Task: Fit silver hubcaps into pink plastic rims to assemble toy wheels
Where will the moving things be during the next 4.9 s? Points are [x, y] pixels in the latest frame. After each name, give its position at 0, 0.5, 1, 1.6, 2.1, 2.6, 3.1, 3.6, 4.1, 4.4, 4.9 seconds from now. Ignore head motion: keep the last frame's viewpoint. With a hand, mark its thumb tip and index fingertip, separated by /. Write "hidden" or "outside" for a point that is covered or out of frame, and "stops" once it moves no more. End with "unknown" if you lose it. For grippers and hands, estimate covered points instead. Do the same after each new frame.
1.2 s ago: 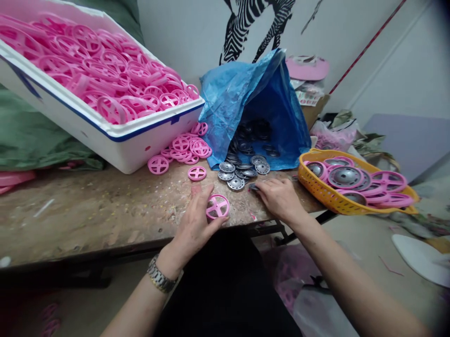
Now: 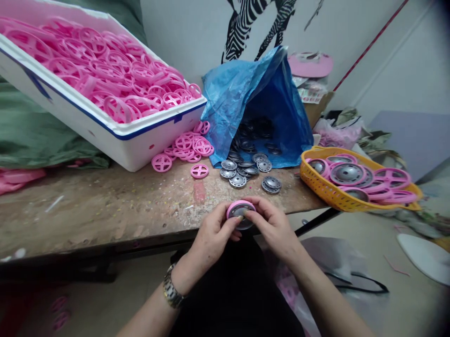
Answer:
pink plastic rim: [240, 214] [246, 217] [251, 214] [342, 144] [346, 173] stops
silver hubcap: [241, 217] [246, 219] [251, 216] [343, 144] [346, 172] stops
pink plastic rim: [200, 170] [200, 170] [200, 170] [200, 170] [200, 170] [202, 172] [217, 190] [225, 196] [238, 212] [240, 203] [245, 210]
silver hubcap: [271, 183] [271, 183] [271, 183] [271, 183] [271, 183] [270, 183] [272, 184] [276, 182] [242, 206] [241, 205] [246, 213]
left hand: [241, 216]/[243, 211] [248, 228]/[249, 211] [247, 224]/[250, 204] [223, 198]/[224, 188] [201, 183]/[193, 174] [206, 182]/[201, 179] [222, 200]/[218, 185] [228, 204]/[226, 182] [243, 218]/[246, 189] [244, 214]/[239, 192] [244, 209]/[244, 217]
right hand: [245, 211]/[241, 202] [250, 212]/[246, 215] [252, 217]/[250, 213] [342, 146]/[338, 140] [280, 179]/[274, 172] [267, 182]/[269, 180] [272, 182]/[276, 178] [276, 178]/[282, 181] [242, 201]/[243, 196] [243, 205]/[244, 198] [245, 216]/[245, 215]

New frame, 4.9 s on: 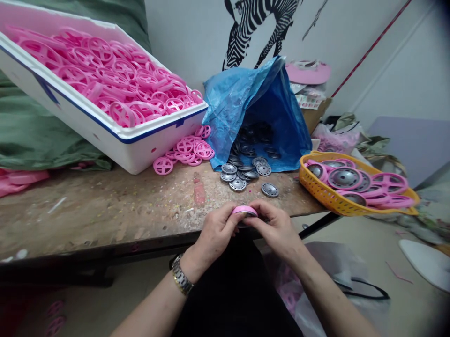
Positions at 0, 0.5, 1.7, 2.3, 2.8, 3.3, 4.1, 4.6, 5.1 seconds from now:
pink plastic rim: [245, 213] [247, 217] [328, 152] stops
silver hubcap: [245, 216] [246, 219] [328, 152] stops
pink plastic rim: hidden hidden hidden hidden hidden hidden [201, 172] [201, 188] [206, 198]
bunch of pink plastic rims: [191, 150] [191, 150] [191, 150] [191, 150] [191, 150] [190, 149] [182, 158] [178, 170] [182, 168]
left hand: [243, 212]/[244, 220] [246, 221]/[250, 210] [235, 210]/[237, 204] [222, 192]/[224, 186] [206, 165]/[204, 155] [215, 145]/[204, 136] [214, 163]/[205, 157] [216, 180]/[206, 175] [211, 196]/[207, 181]
right hand: [244, 219]/[245, 218] [248, 211]/[248, 214] [328, 159]/[320, 157] [263, 192]/[269, 185] [265, 192]/[267, 187] [264, 193]/[266, 187] [265, 193]/[267, 187] [266, 192]/[267, 187] [273, 189]/[271, 186]

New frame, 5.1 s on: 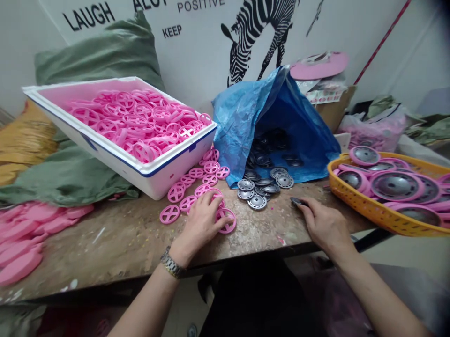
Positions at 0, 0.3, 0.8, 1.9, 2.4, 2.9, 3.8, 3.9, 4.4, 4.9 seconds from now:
silver hubcap: [300, 202] [301, 202] [306, 211] [272, 243] [271, 254] [275, 261] [287, 248] [317, 235] [393, 198] [393, 198]
pink plastic rim: [226, 221] [227, 224] [229, 229] [260, 244] [271, 250] [275, 255] [286, 246] [317, 234] [393, 200] [393, 200]
left hand: [230, 218]/[224, 201] [225, 222]/[223, 214] [232, 237]/[218, 227] [266, 253]/[263, 243] [270, 255]/[274, 251] [272, 252]/[275, 263] [283, 263]/[279, 238] [280, 263]/[275, 235] [243, 238]/[244, 225] [232, 219]/[216, 201]
right hand: [300, 204]/[298, 201] [304, 205]/[300, 201] [309, 213]/[305, 212] [275, 243]/[274, 238] [274, 257]/[272, 249] [275, 261]/[278, 262] [300, 254]/[294, 242] [328, 241]/[321, 228] [425, 192]/[421, 176] [304, 223]/[295, 219]

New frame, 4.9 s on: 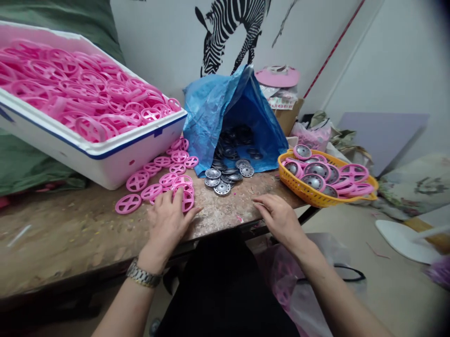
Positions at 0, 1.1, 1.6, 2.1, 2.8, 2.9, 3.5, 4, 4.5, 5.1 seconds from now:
pink plastic rim: [184, 202] [178, 220] [178, 220] [181, 222] [212, 231] [214, 227] [221, 231] [223, 233] [222, 233] [309, 179]
silver hubcap: [222, 188] [223, 195] [225, 195] [231, 198] [214, 228] [215, 226] [221, 234] [223, 235] [222, 235] [309, 179]
left hand: [197, 205]/[182, 189] [182, 209]/[179, 208] [186, 223]/[171, 210] [187, 225]/[177, 205] [216, 238]/[214, 213] [216, 237]/[209, 210] [221, 236]/[223, 229] [225, 240]/[226, 228] [220, 234]/[222, 223] [212, 228]/[213, 212]
right hand: [257, 204]/[251, 202] [222, 200]/[224, 191] [224, 198]/[229, 190] [230, 197]/[231, 192] [213, 223]/[220, 222] [216, 223]/[223, 216] [224, 230]/[221, 225] [225, 229]/[224, 227] [227, 235]/[224, 228] [310, 183]/[313, 170]

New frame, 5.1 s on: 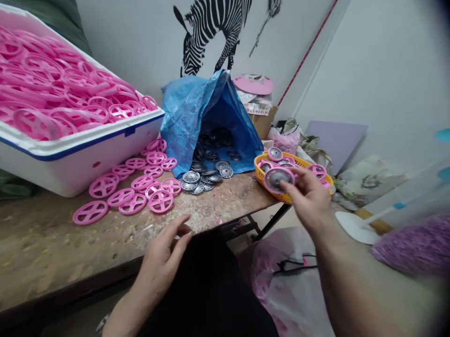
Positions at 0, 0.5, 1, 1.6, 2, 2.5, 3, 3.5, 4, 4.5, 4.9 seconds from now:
pink plastic rim: [161, 201] [161, 201] [162, 203] [168, 213] [178, 220] [180, 222] [187, 226] [200, 230] [202, 234] [202, 226] [204, 227]
silver hubcap: hidden hidden [205, 188] [196, 199] [201, 206] [207, 209] [201, 217] [200, 234] [201, 238] [202, 227] [204, 228]
left hand: [189, 233]/[190, 216] [165, 214]/[158, 199] [173, 208]/[160, 194] [175, 217]/[167, 196] [185, 228]/[177, 201] [185, 230]/[177, 202] [184, 215]/[195, 213] [191, 222]/[203, 221] [200, 231]/[207, 235] [207, 237]/[206, 218] [206, 236]/[204, 217]
right hand: [279, 183]/[282, 171] [285, 180]/[279, 176] [215, 199]/[211, 196] [200, 203]/[204, 201] [198, 207]/[204, 200] [207, 203]/[207, 202] [204, 214]/[211, 218] [202, 228]/[204, 225] [205, 232]/[208, 233] [205, 233]/[207, 223] [209, 230]/[209, 226]

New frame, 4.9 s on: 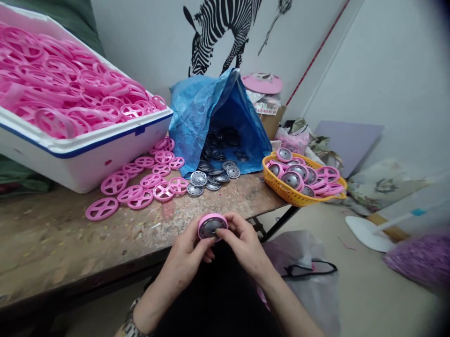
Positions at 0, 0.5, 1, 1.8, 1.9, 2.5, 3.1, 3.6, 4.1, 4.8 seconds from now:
pink plastic rim: [212, 227] [235, 221] hidden hidden hidden hidden hidden hidden hidden hidden
silver hubcap: [212, 228] [235, 221] hidden hidden hidden hidden hidden hidden hidden hidden
pink plastic rim: [178, 186] [178, 186] [178, 186] [178, 186] [178, 186] [178, 184] [176, 190] [179, 196] [178, 190] [205, 218]
silver hubcap: [233, 171] [233, 171] [233, 171] [233, 171] [227, 166] [226, 166] [221, 166] [217, 193] [218, 194] [205, 219]
silver hubcap: [195, 189] [195, 189] [195, 189] [195, 189] [195, 189] [195, 189] [187, 194] [192, 199] stops
left hand: [213, 236]/[212, 217] [226, 232]/[226, 212] [214, 232]/[220, 222] [179, 199]/[179, 188] [177, 198]/[178, 186] [190, 190]/[183, 180] [187, 198]/[185, 186] [183, 205]/[184, 189] [184, 194]/[177, 173] [202, 212]/[211, 208]
right hand: [217, 230]/[217, 226] [241, 212]/[239, 213] [293, 147]/[292, 150] [230, 179]/[224, 172] [228, 176]/[221, 170] [224, 173]/[221, 174] [228, 171]/[226, 171] [226, 191]/[226, 191] [226, 192]/[228, 195] [215, 213]/[220, 217]

